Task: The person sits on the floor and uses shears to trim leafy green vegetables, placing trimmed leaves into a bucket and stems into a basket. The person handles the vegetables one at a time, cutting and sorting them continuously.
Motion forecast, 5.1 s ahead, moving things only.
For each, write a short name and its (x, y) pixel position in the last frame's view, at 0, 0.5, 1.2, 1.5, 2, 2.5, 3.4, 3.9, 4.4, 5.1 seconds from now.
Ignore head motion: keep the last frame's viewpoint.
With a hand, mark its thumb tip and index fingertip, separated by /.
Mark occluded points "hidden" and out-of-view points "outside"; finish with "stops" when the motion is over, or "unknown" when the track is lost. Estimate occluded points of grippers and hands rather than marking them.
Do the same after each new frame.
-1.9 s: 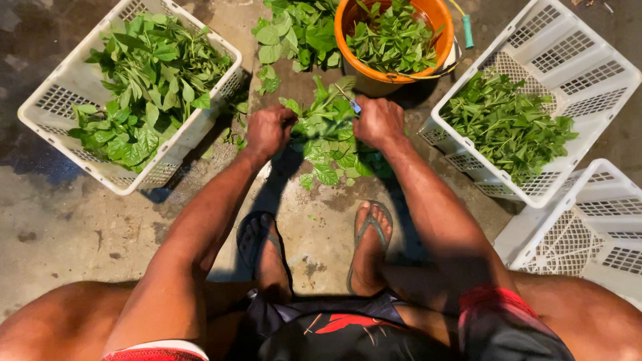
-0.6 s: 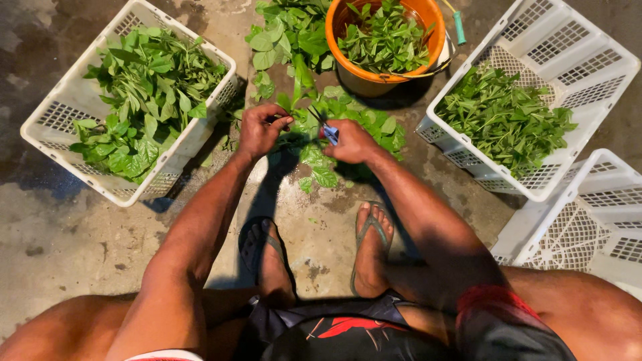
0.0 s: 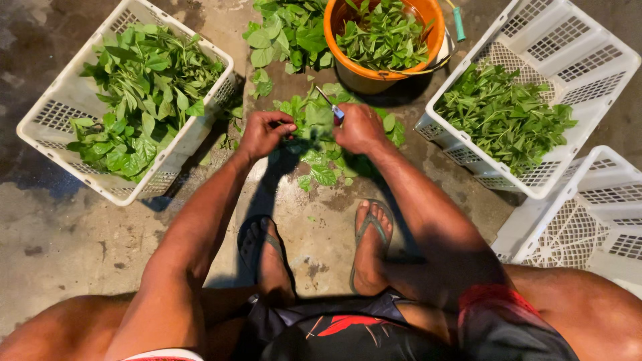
blue-handled shears: (336, 110) (338, 103) (338, 99) (323, 127) (333, 120) (329, 128) (335, 120) (328, 124) (316, 125) (321, 122)
leafy green sprig: (310, 120) (309, 120) (304, 115) (303, 117) (306, 125) (318, 151) hidden hidden hidden hidden
leafy green sprig: hidden hidden hidden hidden hidden (253, 142) (268, 137) (270, 103) (293, 115) (288, 121)
left hand: (294, 127)/(296, 123) (292, 127)/(296, 122) (289, 120)/(290, 115) (286, 120)/(287, 114) (294, 130)/(296, 130) (314, 153)/(317, 157) (265, 139)/(262, 143) (268, 110)/(268, 106) (287, 118)/(288, 113) (287, 125)/(291, 120)
right hand: (338, 130)/(341, 123) (322, 112)/(325, 112) (325, 111)/(319, 102) (320, 146)/(326, 127) (321, 136)/(320, 131) (312, 141)/(317, 141) (318, 129)/(322, 127) (313, 136)/(321, 127) (314, 146)/(313, 130) (320, 144)/(324, 134)

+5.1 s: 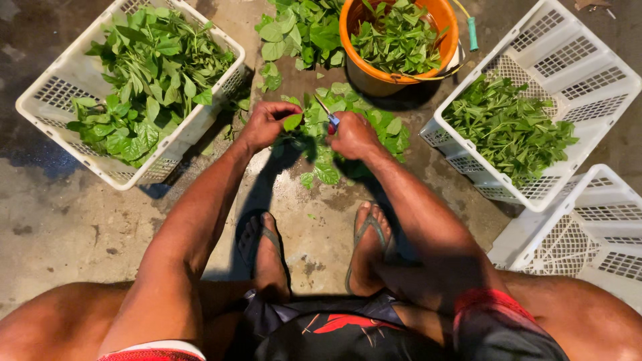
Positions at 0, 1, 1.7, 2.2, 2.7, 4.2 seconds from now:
blue-handled shears: (332, 118) (334, 125) (348, 103) (366, 99) (342, 119) (327, 129)
leafy green sprig: (300, 115) (308, 120) (318, 121) hidden hidden hidden
leafy green sprig: hidden hidden hidden (281, 131) (285, 104) (298, 91)
left hand: (297, 119)/(301, 114) (298, 123)/(303, 124) (297, 120)/(302, 123) (280, 139)/(271, 135) (276, 120)/(276, 118) (282, 99)/(280, 95)
right hand: (329, 140)/(334, 131) (337, 148)/(336, 129) (331, 111)/(330, 112) (348, 101)/(346, 100) (327, 127)/(326, 125) (320, 146)/(325, 137)

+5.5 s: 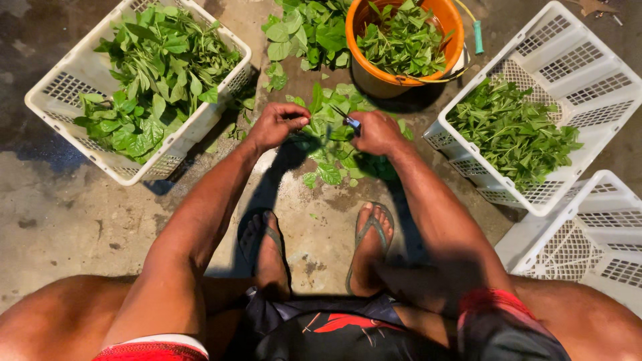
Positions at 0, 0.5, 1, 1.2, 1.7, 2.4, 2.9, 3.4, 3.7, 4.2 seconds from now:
blue-handled shears: (351, 121) (350, 112) (409, 70) (401, 91) (346, 121) (326, 115) (335, 112) (343, 123) (335, 129) (336, 129)
broad-leaved green sprig: hidden hidden hidden hidden (293, 104) (299, 92) (301, 96) (299, 105) (301, 114) (305, 110)
left hand: (307, 122)/(309, 118) (302, 124)/(305, 121) (298, 140)/(289, 124) (290, 139)/(291, 124) (275, 95)/(276, 92) (280, 86)/(284, 82) (287, 95)/(294, 96) (285, 93)/(291, 92) (291, 101)/(297, 101) (291, 96)/(297, 92)
right hand: (354, 142)/(348, 125) (340, 125)/(336, 120) (387, 65)/(386, 67) (381, 84)/(382, 84) (330, 131)/(330, 125) (312, 135)/(318, 115) (338, 132)/(339, 113) (343, 143)/(340, 126) (345, 143)/(332, 127) (338, 149)/(328, 127)

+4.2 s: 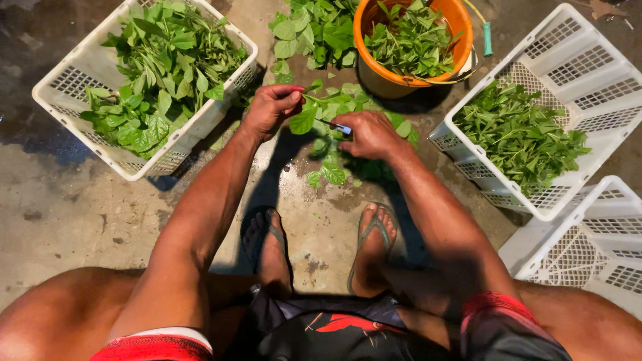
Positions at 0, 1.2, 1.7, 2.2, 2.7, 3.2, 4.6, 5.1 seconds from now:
blue-handled shears: (342, 128) (333, 99) (416, 50) (338, 104) (344, 102) (356, 98) (341, 117) (343, 117)
broad-leaved green sprig: (311, 108) (299, 104) (399, 38) hidden hidden hidden hidden hidden
small green sprig: hidden hidden (252, 139) (254, 121) (314, 100) (314, 109) (311, 101) (318, 118)
left hand: (297, 94)/(303, 90) (281, 100)/(285, 95) (249, 152)/(239, 153) (251, 124)/(243, 119) (312, 115)/(301, 100) (303, 111)/(301, 94) (296, 108)/(293, 103) (304, 124)/(302, 120)
right hand: (343, 149)/(334, 126) (320, 110)/(322, 106) (395, 50)/(414, 34) (321, 112)/(322, 103) (324, 101)/(328, 97) (338, 103)/(340, 105) (331, 134)/(332, 129) (352, 133)/(348, 118)

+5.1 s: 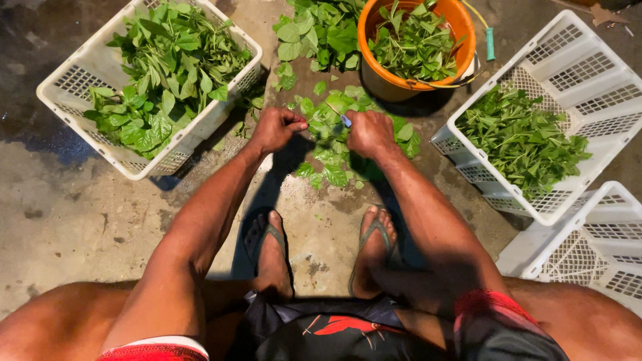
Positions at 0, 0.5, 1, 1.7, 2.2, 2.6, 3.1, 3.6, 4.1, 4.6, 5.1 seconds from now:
blue-handled shears: (345, 120) (341, 136) (345, 132) (397, 69) (357, 86) (345, 98) (362, 114) (349, 116) (339, 114) (358, 101) (374, 96)
small green sprig: (320, 120) (325, 140) (325, 147) hidden hidden hidden hidden hidden hidden hidden hidden
thin green sprig: hidden hidden hidden (261, 93) (259, 101) (272, 116) (296, 140) (296, 140) (296, 140) hidden hidden
small green sprig: hidden hidden hidden hidden hidden hidden (238, 119) (242, 119) (278, 102) (333, 104) (342, 106)
left hand: (306, 126)/(304, 122) (313, 142)/(313, 138) (314, 151)/(314, 148) (256, 106)/(247, 96) (254, 96)/(246, 97) (264, 105)/(263, 100) (230, 134)/(220, 120) (247, 134)/(248, 124) (262, 96)/(266, 97) (322, 94)/(317, 97) (327, 105)/(335, 98)
right hand: (353, 136)/(350, 122) (356, 147)/(347, 135) (335, 144)/(344, 145) (374, 67)/(384, 54) (339, 90)/(341, 80) (330, 106)/(333, 98) (350, 122)/(353, 115) (338, 123)/(340, 116) (325, 124)/(326, 115) (339, 104)/(342, 103) (354, 102)/(356, 98)

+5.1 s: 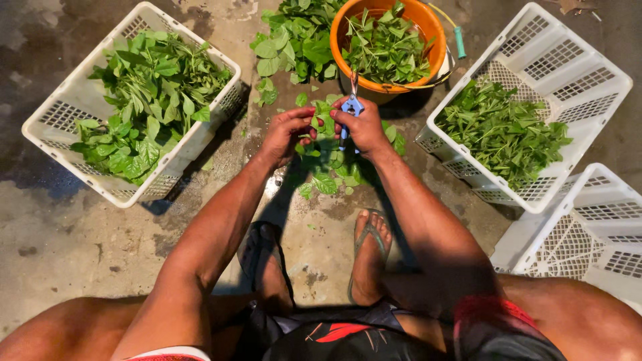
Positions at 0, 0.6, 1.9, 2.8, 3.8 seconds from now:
blue-handled shears: (351, 105) (337, 122) (338, 123) (341, 108) (319, 141)
left hand: (306, 118)/(314, 110) (299, 114)/(303, 112) (295, 113)/(298, 111) (306, 127)/(309, 126) (305, 164)/(300, 162)
right hand: (332, 113)/(334, 109) (338, 137)/(335, 125) (338, 134)/(343, 126) (327, 117)/(332, 117) (314, 152)/(322, 145)

